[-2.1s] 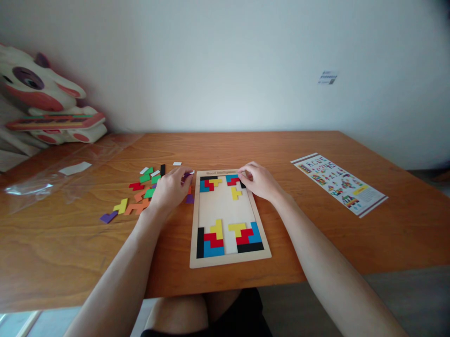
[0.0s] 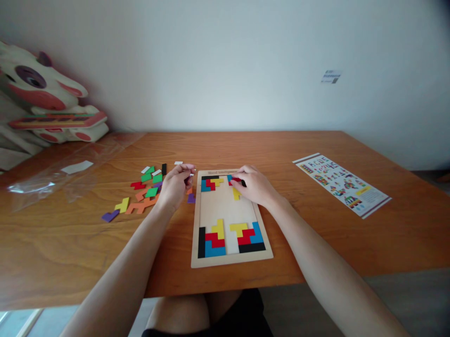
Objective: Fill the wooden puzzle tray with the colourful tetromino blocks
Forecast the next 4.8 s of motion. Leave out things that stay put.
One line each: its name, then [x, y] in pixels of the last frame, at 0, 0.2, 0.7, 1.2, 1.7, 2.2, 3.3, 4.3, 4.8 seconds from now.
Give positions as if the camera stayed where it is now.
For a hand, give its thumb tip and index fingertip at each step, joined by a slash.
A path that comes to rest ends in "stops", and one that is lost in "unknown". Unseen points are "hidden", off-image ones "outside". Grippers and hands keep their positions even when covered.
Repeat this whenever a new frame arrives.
red Z-shaped block: [236, 181] [233, 184] [235, 183] [234, 187] [232, 203] stops
blue L-shaped block: [230, 178] [230, 178] [230, 178] [228, 179] [229, 179] [229, 182] [230, 186] [228, 186] [226, 187]
yellow T-shaped block: [236, 195] [236, 195] [237, 198] [241, 202] stops
left hand: [192, 172]/[193, 168] [195, 175]/[196, 171] [196, 175]/[198, 172] [197, 175]/[198, 173] [198, 175]/[200, 173] [199, 175]/[201, 173] [216, 184]/[219, 182] [227, 191]/[227, 186] [227, 189]/[227, 183]
right hand: [233, 181]/[229, 179] [228, 184]/[227, 182] [227, 185]/[225, 177] [228, 186]/[227, 178] [233, 180]/[229, 177] [235, 182]/[231, 177] [236, 185]/[233, 177] [235, 187]/[235, 187] [233, 188]/[234, 188]

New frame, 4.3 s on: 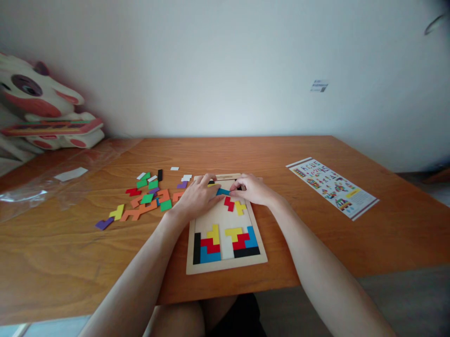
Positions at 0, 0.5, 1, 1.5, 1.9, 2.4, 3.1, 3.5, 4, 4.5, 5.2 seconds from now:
blue L-shaped block: [224, 192] [221, 193] [222, 196] [222, 196] [222, 197] [220, 197] [222, 195] [220, 195] [220, 187] [219, 180] [219, 183]
left hand: [223, 196]/[223, 191] [223, 194]/[223, 188] [223, 200]/[225, 192] [216, 198]/[220, 188] [217, 200]/[222, 187] [217, 201]/[223, 190] [221, 198]/[224, 195] [221, 200]/[223, 194] [218, 191]/[219, 187] [221, 185]/[218, 175] [215, 179]/[212, 179]
right hand: [231, 192]/[231, 193] [229, 193]/[230, 193] [227, 196]/[228, 194] [228, 196]/[229, 194] [228, 196]/[229, 194] [228, 195]/[228, 195] [227, 195]/[228, 194] [227, 193]/[228, 193] [223, 185]/[221, 184] [220, 186]/[219, 183] [221, 192]/[219, 180]

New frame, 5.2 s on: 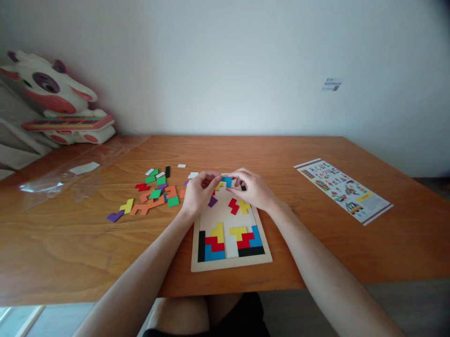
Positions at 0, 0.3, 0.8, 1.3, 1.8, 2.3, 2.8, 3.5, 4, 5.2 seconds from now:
red Z-shaped block: [234, 206] [234, 206] [234, 206] [234, 206] [234, 206] [233, 207] [233, 201] [227, 179] [231, 178] [241, 178]
left hand: [222, 176]/[219, 177] [223, 177]/[219, 179] [229, 190]/[232, 187] [228, 192]/[235, 187] [226, 193]/[234, 186] [234, 206]/[238, 196] [234, 202]/[237, 203] [227, 184]/[228, 183] stops
right hand: [228, 190]/[226, 178] [230, 188]/[226, 176] [233, 186]/[231, 177] [237, 183]/[233, 179] [237, 183]/[233, 179] [244, 172]/[242, 174] [239, 208]/[239, 196] [238, 217]/[246, 204] [233, 178]/[233, 177] [238, 179]/[239, 178]

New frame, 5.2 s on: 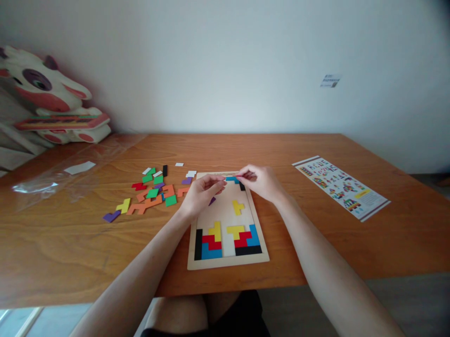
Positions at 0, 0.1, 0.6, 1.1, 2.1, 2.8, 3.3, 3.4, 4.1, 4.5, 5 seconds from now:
red Z-shaped block: [239, 176] [236, 180] [236, 186] [236, 192] [236, 184] stops
yellow T-shaped block: [216, 231] [216, 231] [216, 231] [216, 231] [216, 231] [218, 223] [218, 209] [218, 209] [220, 204] stops
yellow T-shaped block: [217, 182] [217, 182] [217, 182] [217, 182] [217, 182] [217, 182] [217, 182] [217, 182] [218, 186] [220, 188] [226, 196]
left hand: [226, 182]/[224, 179] [226, 183]/[224, 180] [227, 189]/[230, 184] [234, 204]/[237, 201] [233, 200]/[239, 192] [223, 219]/[215, 203] [220, 219]/[216, 203] [219, 218]/[215, 201] [221, 210]/[223, 200] stops
right hand: [236, 177]/[237, 176] [234, 181]/[234, 180] [233, 180]/[228, 180] [239, 197]/[236, 184] [238, 189]/[238, 185] [236, 208]/[240, 199] [239, 214]/[237, 199] [239, 218]/[235, 200] [236, 218]/[233, 202] [236, 218]/[230, 203] [237, 215]/[234, 199]

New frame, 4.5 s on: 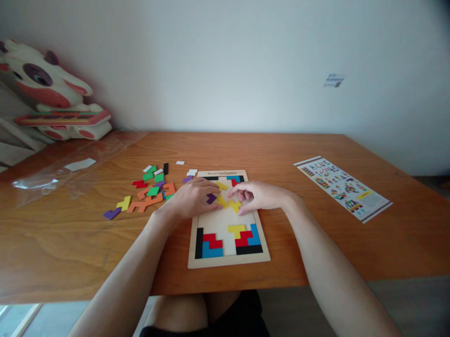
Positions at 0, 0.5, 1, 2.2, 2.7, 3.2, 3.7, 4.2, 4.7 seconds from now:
purple L-shaped block: [212, 198] [212, 198] [210, 203] hidden hidden [205, 212] stops
yellow T-shaped block: [235, 206] [237, 204] [235, 194] [234, 192] [230, 188] stops
yellow T-shaped block: [222, 201] [223, 203] [222, 203] [222, 193] [222, 195] [221, 194] [217, 196] [222, 198] [239, 167]
yellow T-shaped block: [222, 186] [228, 195] [228, 198] hidden hidden hidden [207, 201] [211, 204] [212, 200]
left hand: [222, 207]/[222, 196] [222, 207]/[223, 198] [224, 207]/[230, 202] [218, 198]/[222, 198] [219, 199]/[223, 199] [218, 198]/[221, 197] [211, 210]/[206, 196] [212, 211]/[206, 202] [213, 206]/[206, 203]
right hand: [237, 217]/[231, 203] [238, 214]/[235, 198] [235, 202]/[235, 189] [233, 199]/[233, 188] [229, 195]/[228, 184] [229, 194]/[228, 183] [218, 204]/[219, 192] [220, 205]/[223, 196] [232, 174]/[234, 170]

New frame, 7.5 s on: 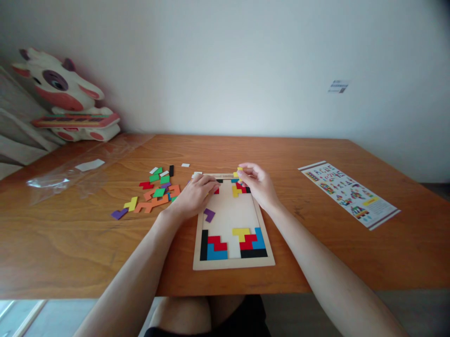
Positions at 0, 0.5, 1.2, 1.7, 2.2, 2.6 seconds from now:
yellow T-shaped block: [238, 173] [236, 174] [235, 172] [209, 171] [190, 168] [188, 175]
yellow T-shaped block: hidden hidden hidden [196, 178] [188, 179] [186, 181]
left hand: [217, 187]/[220, 189] [216, 194]/[219, 192] [211, 178]/[212, 178] [212, 171]/[206, 179] [192, 170]/[192, 163] [191, 166]/[191, 169]
right hand: [237, 172]/[238, 167] [238, 178]/[234, 170] [236, 176]/[234, 174] [215, 191]/[220, 186] [208, 219]/[211, 208] [211, 214]/[213, 207]

